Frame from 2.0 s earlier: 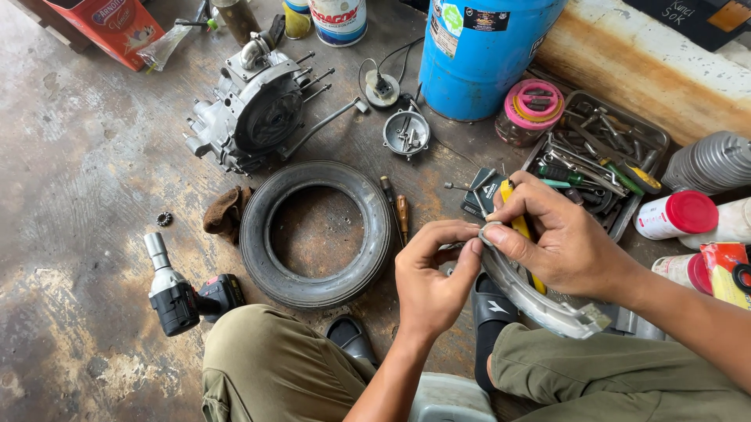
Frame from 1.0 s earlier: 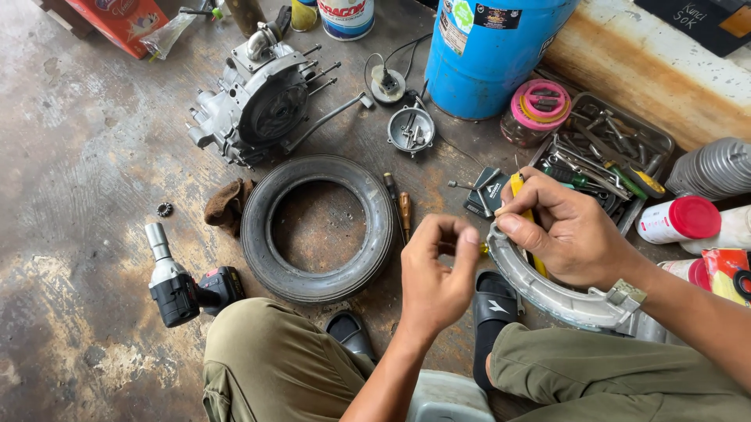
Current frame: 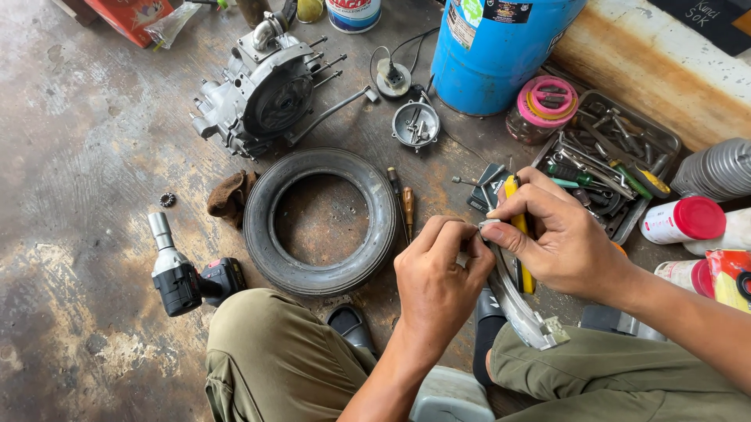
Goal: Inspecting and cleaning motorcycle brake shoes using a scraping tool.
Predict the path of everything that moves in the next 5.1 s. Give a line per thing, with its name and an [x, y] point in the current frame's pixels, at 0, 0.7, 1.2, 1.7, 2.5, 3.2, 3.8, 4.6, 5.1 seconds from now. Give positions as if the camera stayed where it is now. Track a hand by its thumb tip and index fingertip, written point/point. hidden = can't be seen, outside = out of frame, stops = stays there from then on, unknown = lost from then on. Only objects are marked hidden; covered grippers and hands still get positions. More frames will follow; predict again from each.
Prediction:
curved metal brake shoe: [512, 305] [533, 294] [512, 291] [506, 294] [513, 294] [518, 300] [540, 295] [506, 256] [503, 216]
yellow utility knife: [519, 225] [528, 214] [528, 214] [520, 220] [529, 215] [527, 219] [530, 212] [561, 212] [568, 195]
left hand: [475, 238]/[471, 236] [457, 230]/[454, 241] [485, 232]/[479, 226] [478, 234]/[473, 226] [485, 233]/[478, 222] [461, 236]/[461, 227] [503, 250]/[496, 220] [472, 233]/[473, 200] [486, 246]/[459, 233]
right hand: [490, 234]/[498, 226] [506, 226]/[508, 219] [502, 219]/[510, 218] [493, 228]/[500, 224] [500, 225]/[507, 216] [502, 229]/[507, 220] [512, 216]/[512, 209] [545, 229]/[536, 190] [534, 208]/[576, 178]

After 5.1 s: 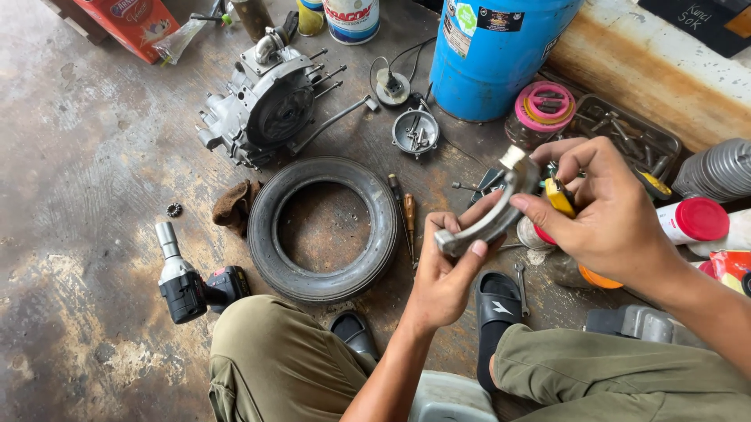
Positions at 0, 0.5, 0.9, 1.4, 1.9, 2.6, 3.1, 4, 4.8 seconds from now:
curved metal brake shoe: [498, 218] [498, 231] [487, 217] [482, 208] [482, 208] [478, 219] stops
yellow utility knife: [560, 197] [561, 211] [552, 225] [545, 207] [524, 224] [516, 247] [509, 254] [512, 253] [499, 271]
left hand: [481, 248]/[455, 236] [457, 241]/[497, 206] [452, 250]/[482, 199] [462, 248]/[475, 197] [461, 248]/[474, 197] [451, 244]/[475, 197] [457, 245]/[478, 196] [454, 243]/[472, 192] [457, 241]/[469, 192]
right hand: [528, 210]/[567, 180] [528, 218]/[557, 199] [551, 248]/[535, 213] [535, 218]/[527, 201] [520, 236]/[508, 218] [498, 264]/[497, 246] [494, 269]/[504, 260] [497, 267]/[507, 258] [495, 275]/[509, 271]

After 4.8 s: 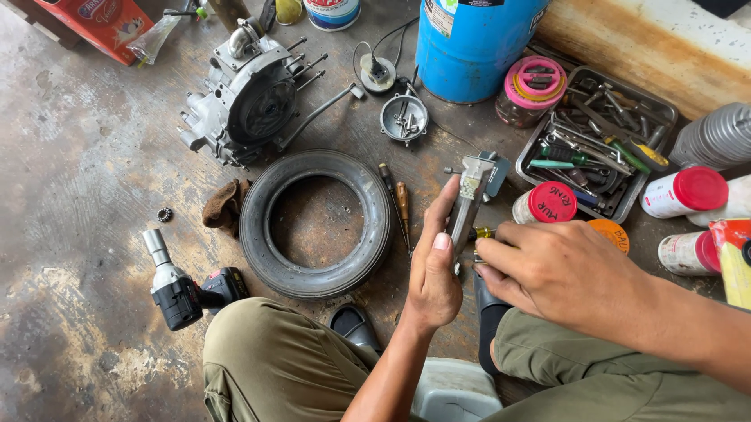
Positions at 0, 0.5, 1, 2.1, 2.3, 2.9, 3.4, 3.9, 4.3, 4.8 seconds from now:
curved metal brake shoe: [466, 211] [461, 204] [461, 200] [482, 200] [482, 199] [479, 196] [477, 198] [479, 201] [488, 203] [470, 199]
yellow utility knife: [493, 263] [485, 258] [483, 256] [505, 248] [505, 247] [539, 249] [514, 248] [503, 263] [502, 264] [492, 264]
left hand: [445, 237]/[457, 183] [435, 233]/[447, 188] [432, 229]/[446, 181] [463, 233]/[470, 186] [464, 232]/[472, 184] [453, 228]/[473, 189] [446, 231]/[466, 189] [452, 232]/[467, 185] [456, 233]/[478, 188] [444, 228]/[456, 183]
right hand: [489, 268]/[504, 262] [489, 266]/[499, 255] [487, 263]/[499, 253] [494, 263]/[500, 245] [495, 262]/[498, 246] [520, 278]/[530, 257] [509, 276]/[496, 249] [503, 276]/[488, 260] [507, 276]/[497, 260] [497, 267]/[496, 257]

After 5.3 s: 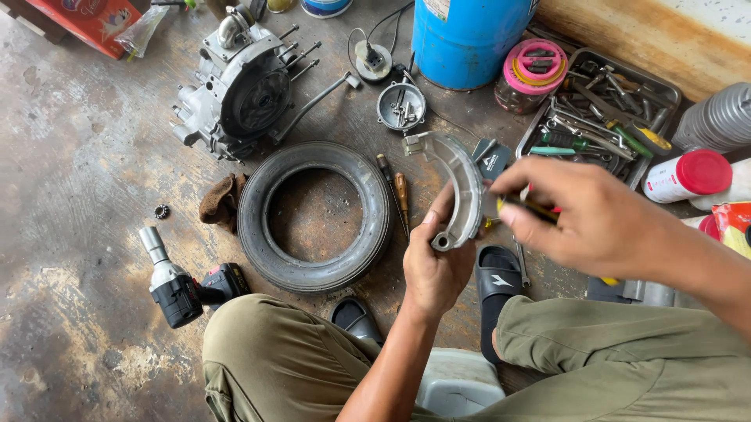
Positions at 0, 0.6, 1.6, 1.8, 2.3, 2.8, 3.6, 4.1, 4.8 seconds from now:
curved metal brake shoe: [467, 185] [512, 171] [519, 177] [522, 171] [520, 179] [518, 180] [523, 175] [522, 174] [526, 167]
yellow utility knife: [534, 210] [560, 199] [550, 174] [556, 168] [555, 174] [551, 179] [556, 174] [555, 174] [560, 165]
left hand: [432, 211]/[468, 171] [458, 217]/[481, 197] [490, 233]/[489, 232] [458, 216]/[480, 214] [495, 236]/[490, 216] [489, 233]/[491, 216] [451, 210]/[472, 219] [488, 233]/[486, 219] [486, 247]/[482, 222]
right hand: [511, 221]/[498, 196] [511, 168]/[504, 170] [513, 178]/[513, 164] [517, 167]/[519, 155] [517, 176]/[528, 150] [512, 179]/[524, 154] [517, 173]/[527, 150] [518, 176]/[522, 151] [522, 165]/[519, 143]

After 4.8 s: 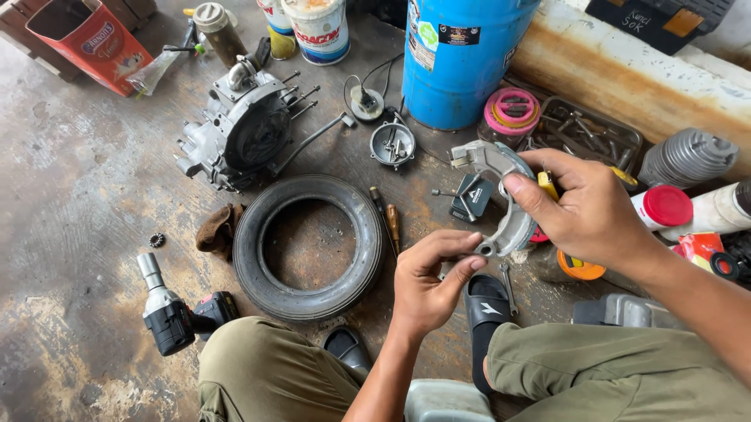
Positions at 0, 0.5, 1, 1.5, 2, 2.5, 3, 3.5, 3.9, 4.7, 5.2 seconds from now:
curved metal brake shoe: [520, 191] [503, 231] [485, 236] [517, 266] [517, 259] [482, 217] [462, 240] [445, 230] stops
yellow utility knife: [549, 190] [524, 219] [520, 224] [531, 241] [515, 219] [554, 208] [533, 218] [531, 209] [486, 216] [481, 213] [478, 216]
left hand: [484, 264]/[480, 240] [416, 226]/[417, 193] [423, 243]/[454, 208] [450, 282]/[455, 249] [467, 259]/[454, 242] [447, 253]/[434, 223] [443, 230]/[480, 216] [426, 230]/[455, 208] [426, 230]/[453, 204] [432, 234]/[455, 206] [434, 235]/[456, 208]
right hand: [516, 189]/[512, 170] [498, 232]/[480, 214] [490, 241]/[470, 214] [499, 256]/[501, 258] [474, 240]/[501, 229] [517, 222]/[516, 226] [499, 231]/[501, 210] [513, 232]/[515, 174] [482, 227]/[489, 212] [474, 217]/[500, 217] [471, 219]/[497, 220]

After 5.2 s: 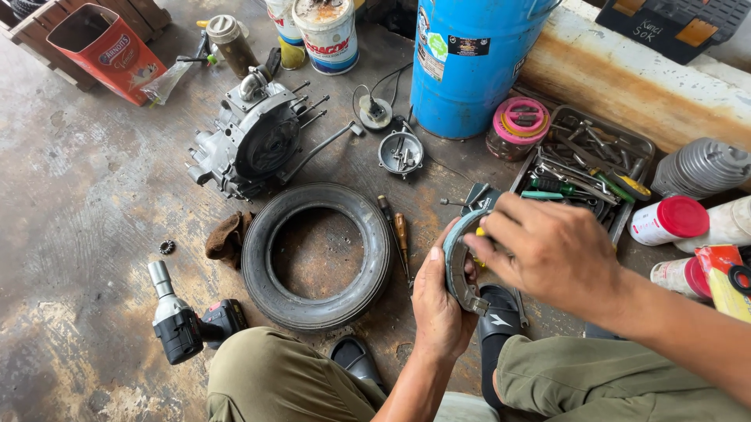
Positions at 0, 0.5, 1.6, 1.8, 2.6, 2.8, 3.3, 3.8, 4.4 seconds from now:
curved metal brake shoe: [454, 246] [457, 252] [461, 264] [462, 263] [462, 264] [462, 260] [457, 246] [452, 247] [462, 265]
yellow utility knife: [482, 232] [477, 245] [489, 255] [490, 262] [490, 256] [481, 265] [551, 205] [549, 218] [525, 220]
left hand: [438, 250]/[460, 222] [438, 248]/[468, 225] [452, 246]/[483, 234] [452, 246]/[484, 234] [456, 246]/[484, 233] [450, 245]/[481, 230] [434, 242]/[467, 223] [434, 251]/[461, 219] [440, 253]/[473, 226]
right hand: [475, 234]/[501, 236] [470, 249]/[496, 249] [466, 269]/[484, 259] [468, 281]/[483, 270] [470, 268]/[486, 259] [475, 279]/[489, 269] [527, 209]/[549, 203] [520, 227]/[523, 222] [502, 231]/[510, 218]

